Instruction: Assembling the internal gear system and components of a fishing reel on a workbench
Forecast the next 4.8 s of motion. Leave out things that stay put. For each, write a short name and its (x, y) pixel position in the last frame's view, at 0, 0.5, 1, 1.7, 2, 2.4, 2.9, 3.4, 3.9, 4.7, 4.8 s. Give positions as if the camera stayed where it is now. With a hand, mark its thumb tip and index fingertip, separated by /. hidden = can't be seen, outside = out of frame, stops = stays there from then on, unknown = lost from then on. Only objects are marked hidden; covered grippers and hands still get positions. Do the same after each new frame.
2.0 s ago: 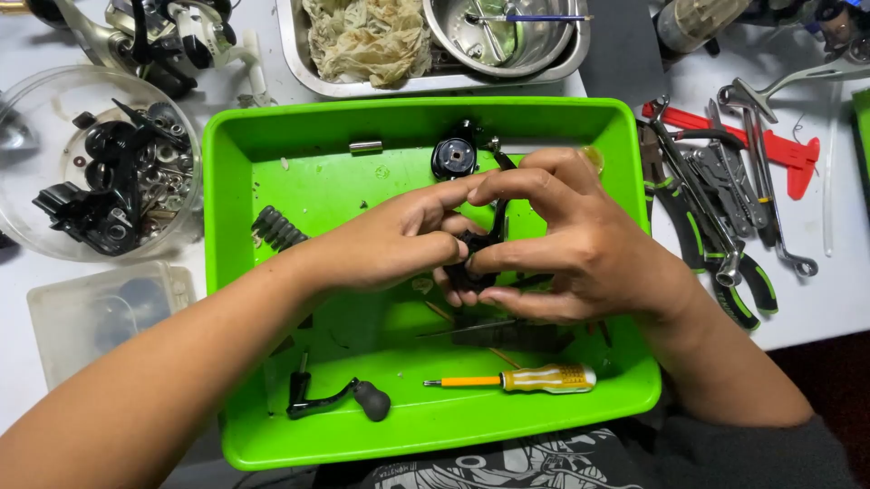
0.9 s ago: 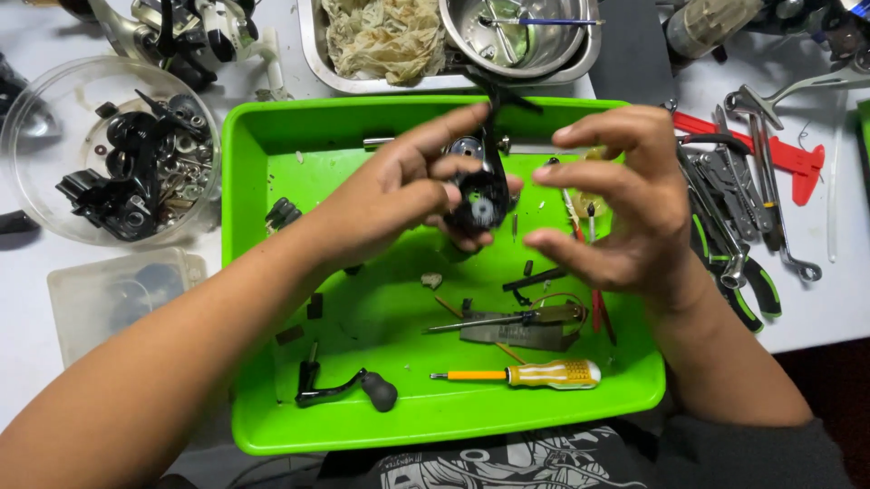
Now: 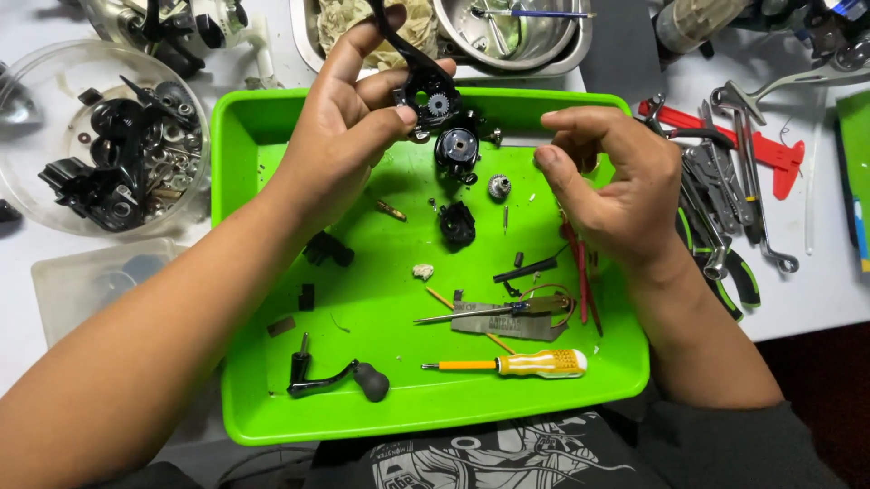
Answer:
black fishing reel body: (430, 95) (441, 86) (447, 97) (464, 131) (464, 131) (461, 128) (454, 125) (446, 119) (447, 130) (415, 157) (412, 156)
silver drive gear with shaft: (499, 187) (499, 187) (499, 187) (499, 187) (499, 187) (499, 187) (497, 186) (519, 170) stops
left hand: (413, 115)/(403, 21) (413, 124)/(393, 27) (420, 133)/(391, 51) (441, 167)/(428, 97) (442, 166)/(434, 75) (442, 156)/(415, 107) (437, 151)/(439, 78) (428, 136)/(428, 72) (425, 145)/(436, 80) (393, 176)/(406, 93) (392, 175)/(399, 99)
right hand: (545, 145)/(546, 127) (547, 145)/(550, 125) (547, 140)/(545, 124) (539, 143)/(536, 126) (539, 140)/(537, 125) (519, 173)/(520, 159) (501, 183)/(512, 178) (530, 171)/(536, 165) stops

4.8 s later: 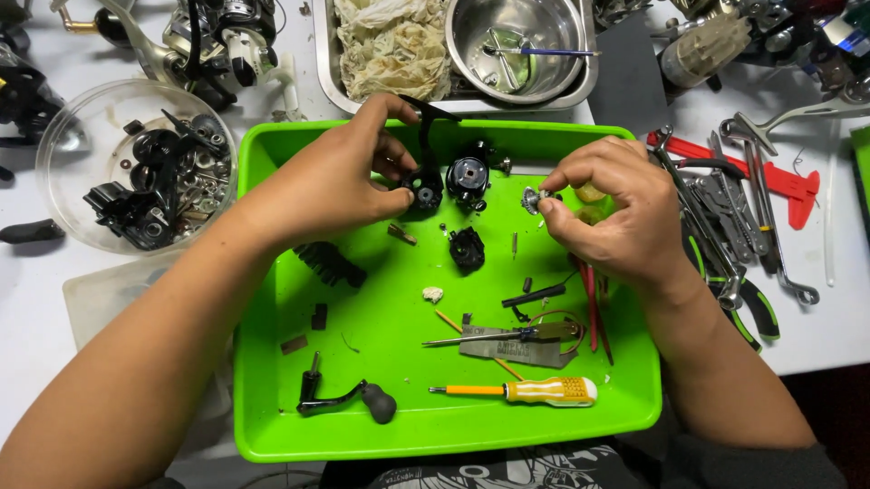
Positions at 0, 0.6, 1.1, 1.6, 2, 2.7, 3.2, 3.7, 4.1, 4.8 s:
silver drive gear with shaft: (533, 201) (533, 200) (480, 182) stops
left hand: (405, 202)/(414, 131) (464, 181)/(456, 140) (485, 195)/(472, 166) (485, 191)/(485, 164) (485, 199)/(482, 169) (486, 203)/(479, 181) (480, 199)/(489, 165) (483, 207)/(481, 177) (482, 205)/(481, 175) (479, 200)/(481, 174)
right hand: (540, 198)/(549, 194) (543, 197)/(552, 192) (500, 181)/(502, 177) (499, 189)/(505, 182) (501, 192)/(509, 182) (498, 192)/(502, 190) (493, 197)/(503, 184) (490, 196)/(500, 188) (493, 193)/(500, 185) (497, 191)/(503, 182)

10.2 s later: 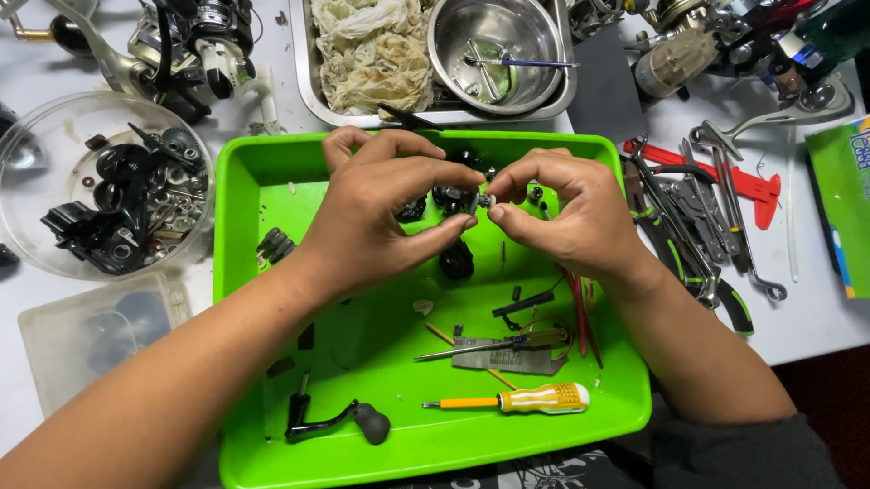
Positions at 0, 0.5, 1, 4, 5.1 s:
silver drive gear with shaft: (480, 201) (468, 192) (452, 177) hidden (458, 181)
small white ring bushing: hidden (504, 194) (499, 228) (484, 254) (484, 254)
small dark sandpaper scrap: (457, 330) (457, 330) (457, 330) hidden (470, 165)
left hand: (472, 217)/(478, 183) (468, 212)/(467, 174) (453, 195)/(449, 157) (381, 102)/(358, 107) (457, 202)/(459, 165)
right hand: (490, 206)/(491, 197) (501, 199)/(506, 190) (501, 235)/(505, 223) (457, 329)/(475, 329) (477, 164)/(468, 160)

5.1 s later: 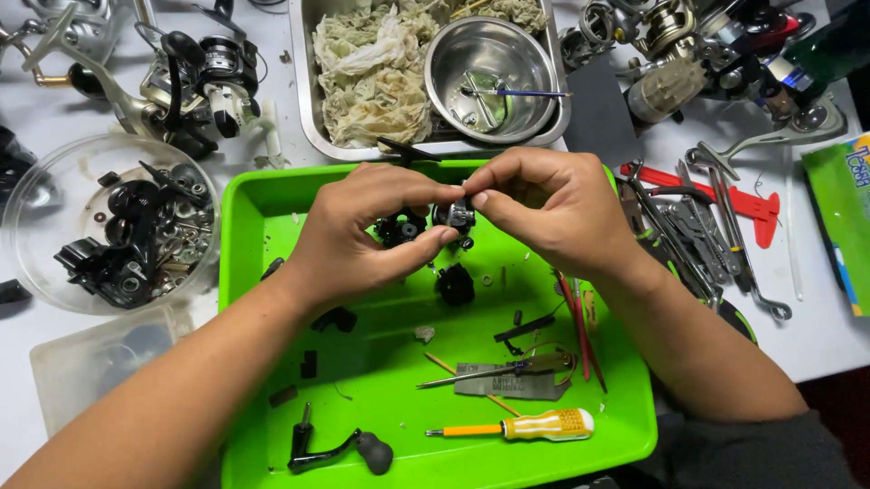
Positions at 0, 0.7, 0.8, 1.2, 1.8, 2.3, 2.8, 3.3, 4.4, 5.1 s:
right hand: (477, 195)/(468, 191) (479, 206)/(467, 203) (477, 208)/(471, 202) (473, 213)/(465, 201) (473, 215)/(474, 203) (473, 220)/(476, 211) (471, 228)/(483, 222) (465, 229)/(486, 229) (471, 222)/(477, 216) (469, 226)/(487, 230)

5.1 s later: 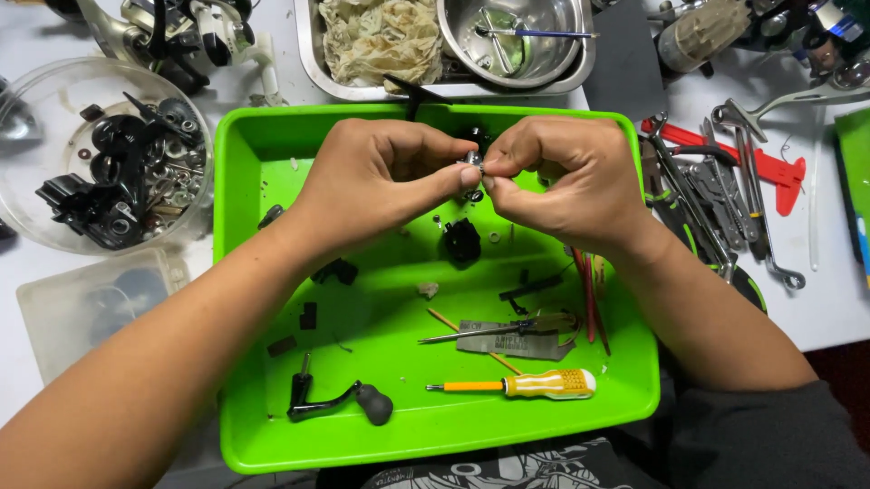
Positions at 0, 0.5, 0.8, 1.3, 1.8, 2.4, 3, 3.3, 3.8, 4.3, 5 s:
left hand: (476, 180)/(477, 157) (473, 184)/(477, 151) (472, 184)/(477, 150) (472, 189)/(477, 154) (471, 193)/(481, 163) (468, 190)/(474, 146) (473, 182)/(472, 152) (470, 193)/(482, 137) (473, 189)/(472, 155) (472, 182)/(473, 161) (477, 193)/(481, 142)

